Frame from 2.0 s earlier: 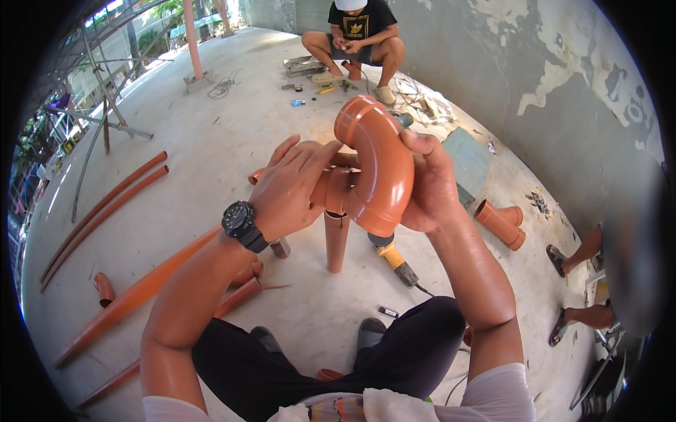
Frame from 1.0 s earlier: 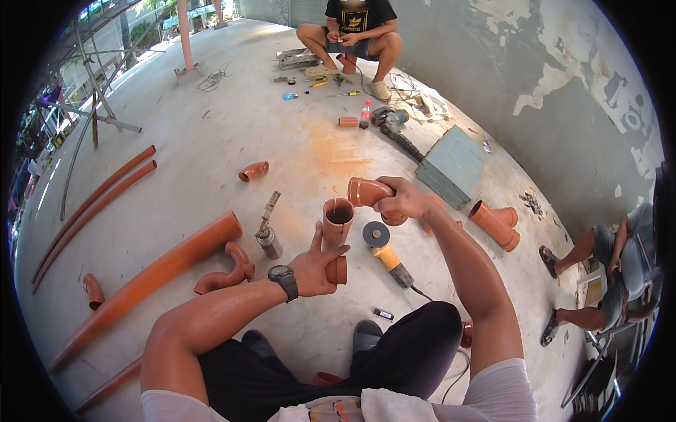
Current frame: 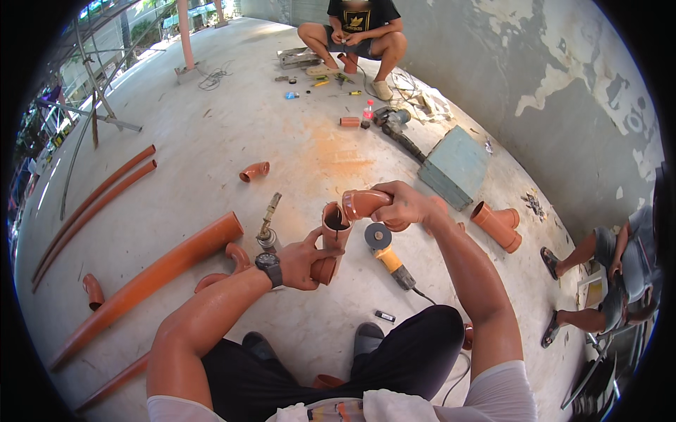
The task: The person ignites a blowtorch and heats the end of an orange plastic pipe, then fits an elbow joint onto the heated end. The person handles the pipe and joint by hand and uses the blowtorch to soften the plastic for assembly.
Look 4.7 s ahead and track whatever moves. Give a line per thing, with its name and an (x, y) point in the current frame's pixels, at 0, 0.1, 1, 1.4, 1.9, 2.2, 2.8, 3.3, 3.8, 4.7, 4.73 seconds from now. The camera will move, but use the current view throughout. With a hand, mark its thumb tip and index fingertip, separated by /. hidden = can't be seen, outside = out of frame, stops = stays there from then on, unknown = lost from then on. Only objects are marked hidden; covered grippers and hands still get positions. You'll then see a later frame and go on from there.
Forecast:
orange elbow fitting with sockets: (320, 270) (319, 271) (322, 276) (323, 278) (323, 275) (319, 273) (292, 240) (296, 243) (299, 218) (309, 207) (308, 209)
left hand: (313, 281)/(341, 253) (312, 282)/(341, 254) (315, 287)/(345, 260) (315, 289)/(345, 262) (316, 287)/(345, 259) (312, 286)/(341, 258) (293, 260)/(292, 214) (296, 261)/(302, 225) (303, 230)/(300, 186) (315, 212)/(312, 177) (313, 213)/(311, 178)
right hand: (375, 217)/(369, 203) (377, 218)/(368, 204) (385, 217)/(376, 211) (383, 222)/(385, 215) (379, 222)/(386, 215) (371, 221)/(385, 212) (371, 221)/(377, 216) (365, 225)/(378, 216) (366, 224)/(371, 217) (376, 218)/(372, 200) (373, 220)/(369, 203)

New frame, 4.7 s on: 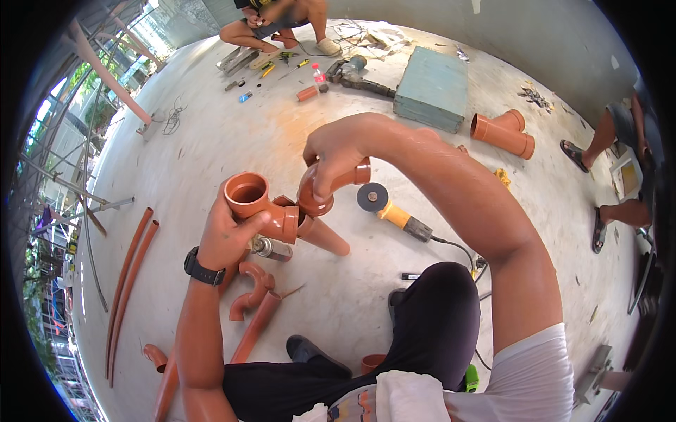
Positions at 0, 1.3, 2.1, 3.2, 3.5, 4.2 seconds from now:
large orange curved elbow fitting: (328, 179) (317, 181) (316, 184) (330, 176) (362, 179) (330, 194)
orange elbow fitting with sockets: (260, 210) (260, 198) (256, 195) (267, 192) stops
left hand: (265, 213)/(251, 178) (252, 198)/(251, 164) (244, 193)/(244, 159) (262, 193)/(257, 160) (259, 186)/(250, 160) (255, 181)/(252, 162)
right hand: (329, 193)/(329, 172) (333, 192)/(325, 173) (332, 195)/(325, 180) (340, 185)/(336, 168) (363, 195)/(365, 171) (327, 208)/(341, 185)

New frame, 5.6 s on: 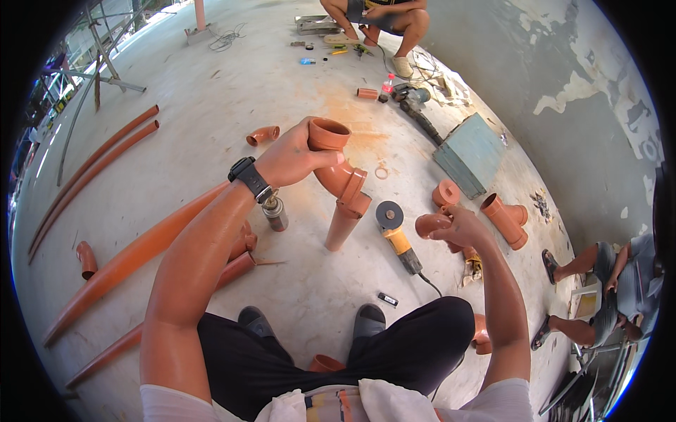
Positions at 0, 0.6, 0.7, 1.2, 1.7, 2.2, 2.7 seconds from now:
large orange curved elbow fitting: (438, 227) (384, 192) (381, 192) (380, 190) (377, 187) (385, 191) (414, 151)
orange elbow fitting with sockets: (335, 166) (330, 164) (327, 164) (327, 157) (305, 293) (327, 294) (327, 294)
short orange pipe with slit end: (344, 222) (344, 222) (344, 222) (344, 222) (344, 222) (344, 222) (360, 208)
left hand: (342, 156)/(337, 128) (336, 151)/(329, 128) (335, 151)/(329, 129) (324, 137)/(324, 123) (319, 298)/(320, 290) (345, 259)/(325, 227) (353, 245)/(339, 226)
right hand: (433, 232)/(444, 219) (395, 202)/(395, 177) (393, 206)/(390, 177) (391, 201)/(392, 181) (391, 202)/(396, 182) (397, 205)/(397, 182) (434, 169)/(429, 136)

